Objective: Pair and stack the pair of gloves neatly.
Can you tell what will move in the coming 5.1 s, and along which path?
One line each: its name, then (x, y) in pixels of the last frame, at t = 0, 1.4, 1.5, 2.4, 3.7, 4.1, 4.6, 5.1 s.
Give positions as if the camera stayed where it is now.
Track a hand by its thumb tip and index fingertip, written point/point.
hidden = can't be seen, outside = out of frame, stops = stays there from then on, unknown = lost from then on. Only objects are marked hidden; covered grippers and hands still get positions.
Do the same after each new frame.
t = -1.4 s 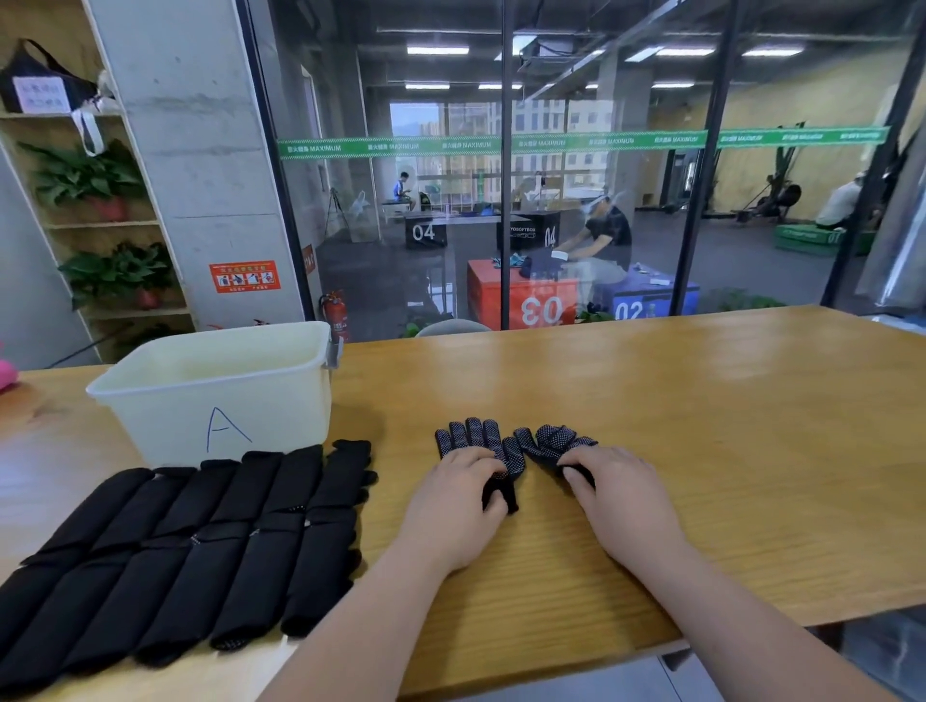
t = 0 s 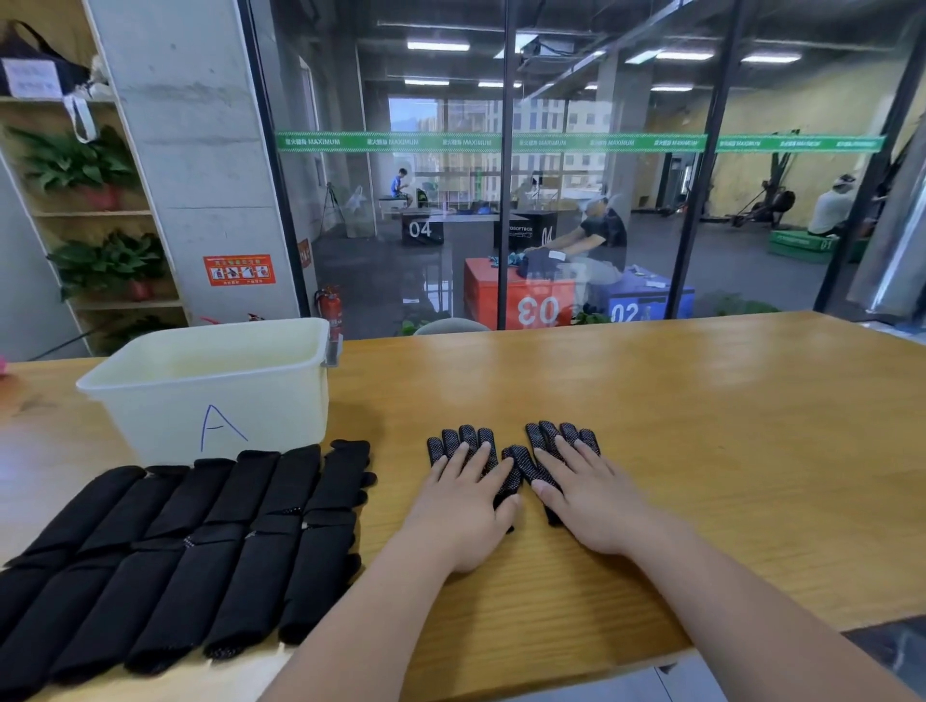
black dotted glove: (560, 452) (552, 472) (552, 472) (536, 452) (586, 437) (531, 445) (530, 451) (534, 453)
black dotted glove: (472, 454) (462, 455) (461, 455) (464, 464) (526, 469) (540, 494) (540, 497) hidden
left hand: (517, 491)/(507, 451) (491, 473)/(494, 459) (496, 476)/(494, 472) (502, 470)/(503, 474) (517, 489)/(513, 467) (520, 492)/(507, 463) (523, 490)/(502, 456) (522, 489)/(493, 445)
right hand: (537, 479)/(539, 444) (551, 474)/(534, 471) (554, 481)/(547, 488) (516, 504)/(521, 493) (585, 369)/(569, 355) (542, 453)/(525, 438) (550, 456)/(542, 444) (562, 501)/(540, 487)

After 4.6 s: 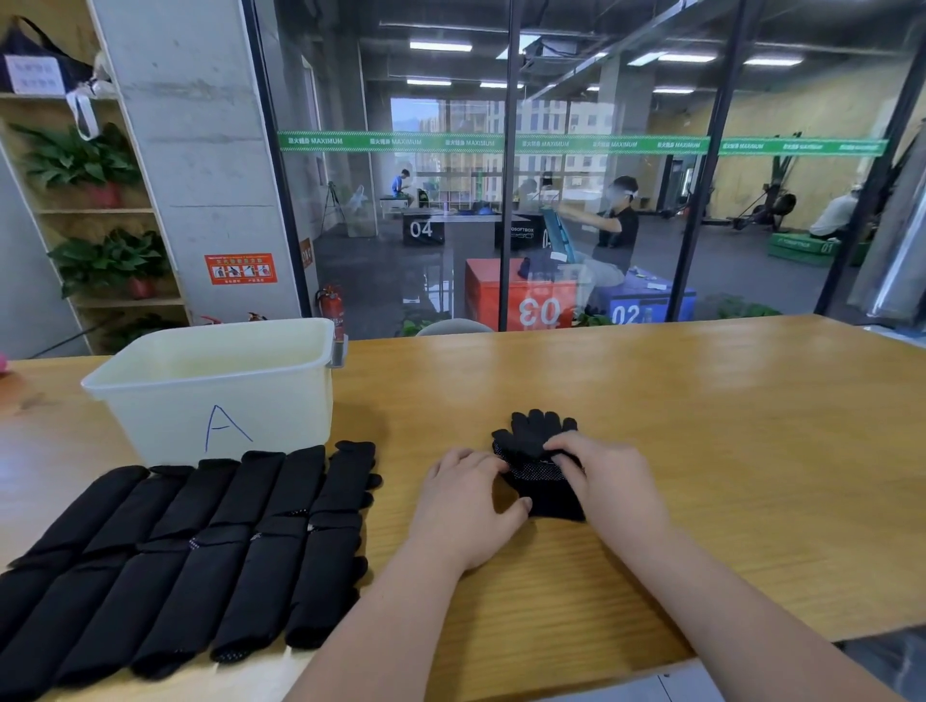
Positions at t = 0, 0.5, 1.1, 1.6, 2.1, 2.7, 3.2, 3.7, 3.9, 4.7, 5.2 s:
black dotted glove: (537, 454) (541, 456) (540, 452) (535, 469) (532, 458) (536, 498) (544, 493) (536, 471) (530, 462) (529, 459) (535, 470)
left hand: (531, 493)/(508, 459) (529, 492)/(500, 448) (523, 477)/(508, 449) (530, 493)/(503, 454) (494, 460)/(486, 445) (510, 477)/(503, 462) (540, 507)/(533, 479) (527, 500)/(524, 502) (525, 501)/(523, 492) (512, 491)/(521, 485) (516, 489)/(506, 469)
right hand: (557, 459)/(549, 447) (569, 505)/(547, 490) (546, 486)/(541, 484) (529, 443)/(536, 423) (493, 439)/(513, 411) (538, 470)/(544, 428) (561, 487)/(556, 482) (546, 507)/(545, 505) (542, 508)/(544, 488) (550, 497)/(548, 475) (559, 489)/(566, 460)

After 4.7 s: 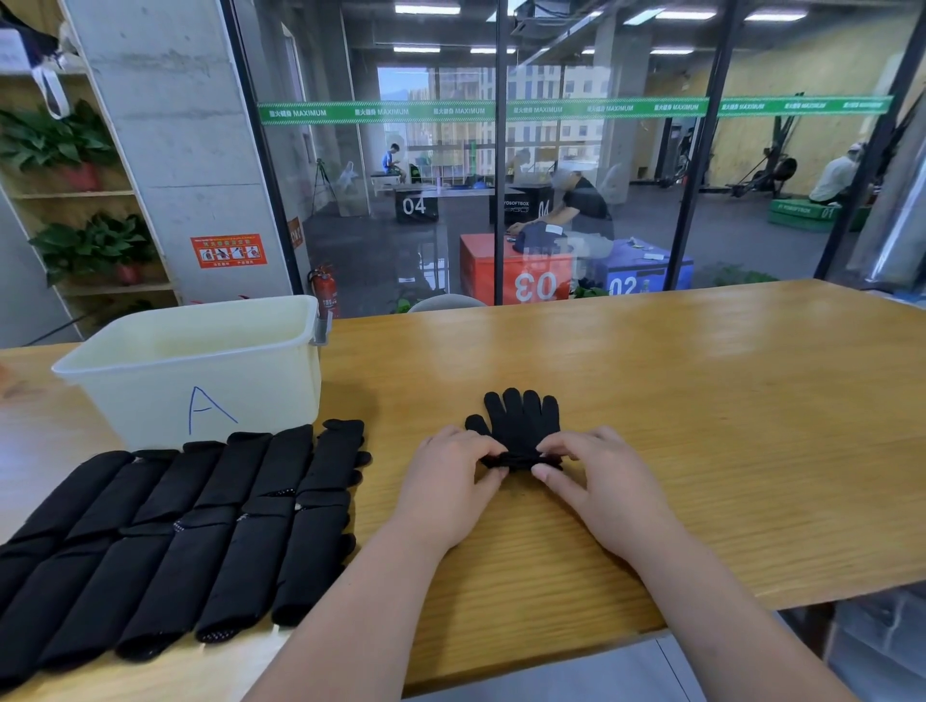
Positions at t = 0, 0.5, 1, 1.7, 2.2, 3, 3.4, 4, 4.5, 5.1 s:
black dotted glove: (519, 431) (526, 442) (527, 438) (527, 436) (529, 454) (528, 453) (527, 458) (529, 456) (519, 467) (514, 468)
left hand: (503, 464)/(512, 457) (507, 461)/(496, 442) (512, 463)/(512, 451) (501, 454)/(507, 432) (498, 448)/(503, 429) (504, 467)/(508, 439) (502, 449)/(501, 427) (510, 458)/(516, 437) (507, 452)/(498, 418) (509, 461)/(501, 427)
right hand: (541, 468)/(539, 447) (550, 460)/(557, 431) (555, 466)/(553, 462) (551, 467)/(544, 438) (554, 451)/(555, 439) (556, 480)/(542, 446) (561, 457)/(556, 425) (560, 451)/(551, 440) (539, 462)/(544, 470) (524, 474)/(514, 431)

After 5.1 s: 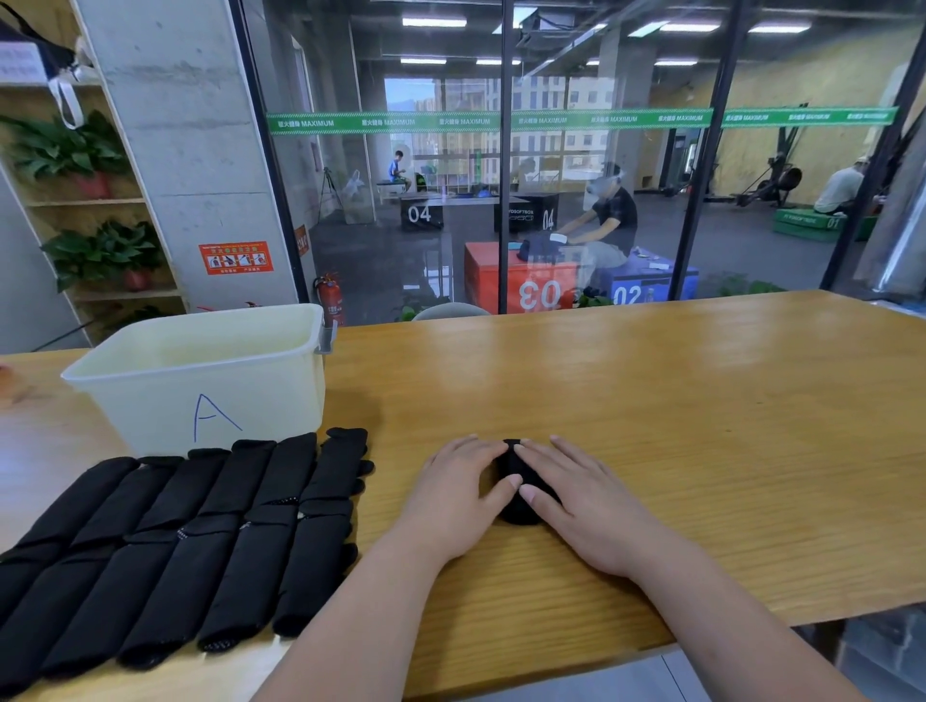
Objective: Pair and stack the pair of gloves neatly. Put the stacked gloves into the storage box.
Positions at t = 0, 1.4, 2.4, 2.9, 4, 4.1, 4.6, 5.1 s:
black dotted glove: (517, 479) (391, 485) (383, 512) (384, 496) stops
white plastic storage box marked A: (207, 382) (207, 382) (207, 382) (207, 382) (232, 358) (242, 352) (390, 308) (499, 336)
left hand: (512, 472)/(504, 437) (339, 498)/(335, 456) (338, 507)/(334, 452) (301, 431)/(295, 408) (148, 362)/(115, 319) (159, 354)/(127, 310) (327, 303)/(294, 266) (444, 348)/(414, 314)
right hand: (527, 485)/(517, 441) (385, 494)/(382, 452) (364, 494)/(367, 446) (336, 406)/(348, 384) (304, 348)/(315, 324) (314, 344)/(323, 322) (467, 319)/(473, 297) (583, 349)/(588, 320)

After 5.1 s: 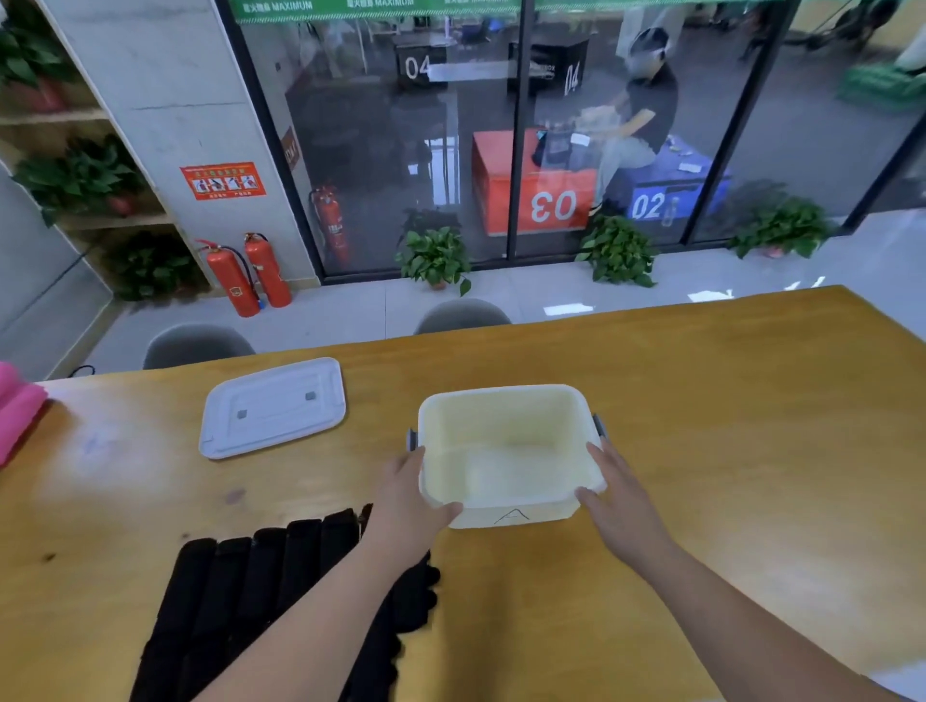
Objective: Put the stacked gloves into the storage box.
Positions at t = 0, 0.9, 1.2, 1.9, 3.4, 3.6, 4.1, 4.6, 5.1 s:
black dotted glove: (418, 591) (418, 591) (418, 591) (412, 573) (348, 526) (353, 491) (449, 465) (519, 514) (484, 530)
white plastic storage box marked A: (508, 453) (548, 502) stops
left hand: (461, 505)/(433, 448) (451, 577)/(401, 507) (399, 609)/(367, 545) (401, 611)/(386, 557) (338, 524)/(336, 508) (347, 495)/(348, 478) (441, 470)/(439, 451) (441, 493)/(424, 472) (441, 500)/(421, 484)
right hand: (581, 487)/(589, 442) (511, 542)/(528, 478) (414, 594)/(407, 543) (418, 626)/(408, 573) (360, 555)/(353, 505) (363, 495)/(379, 447) (464, 462)/(459, 441) (530, 509)/(530, 488) (497, 531)/(499, 519)

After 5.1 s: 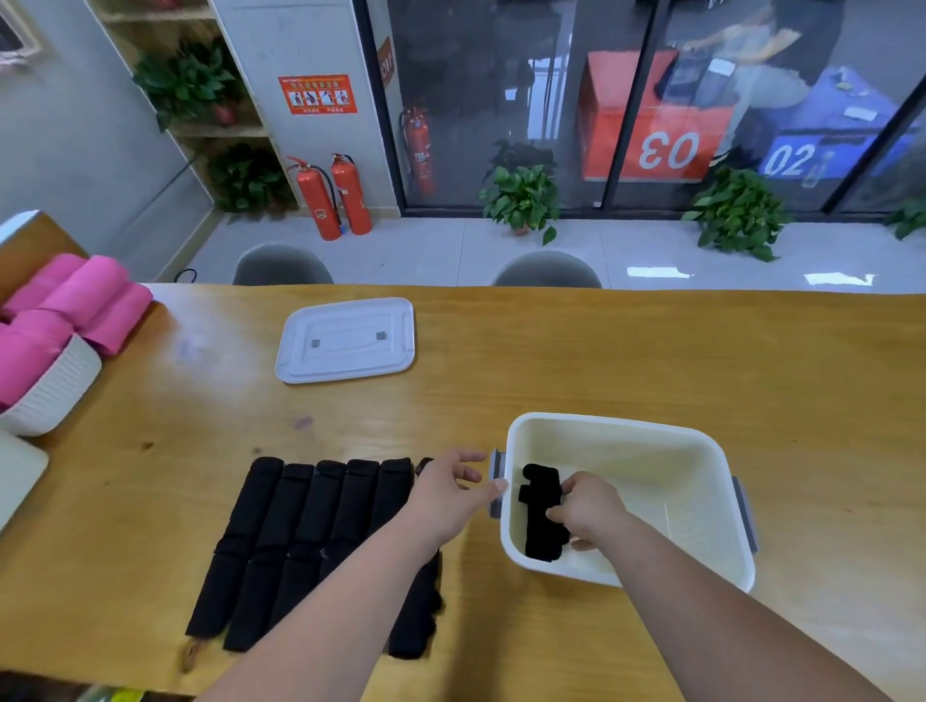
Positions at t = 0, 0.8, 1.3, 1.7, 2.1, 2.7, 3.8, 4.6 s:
rolled pair of black gloves: (417, 609) (417, 609) (417, 609) (421, 603) (446, 600) (411, 562) (569, 472) (581, 516)
left hand: (505, 477)/(485, 454) (454, 482)/(441, 461) (402, 528)/(392, 510) (403, 584)/(404, 566) (434, 595)/(424, 567) (409, 557)/(396, 541) (517, 466)/(503, 441) (513, 481)/(487, 445)
right hand: (556, 515)/(560, 503) (529, 462)/(543, 443) (405, 532)/(410, 499) (436, 589)/(434, 561) (454, 591)/(452, 559) (418, 559)/(414, 519) (580, 466)/(578, 452) (587, 512)/(594, 503)

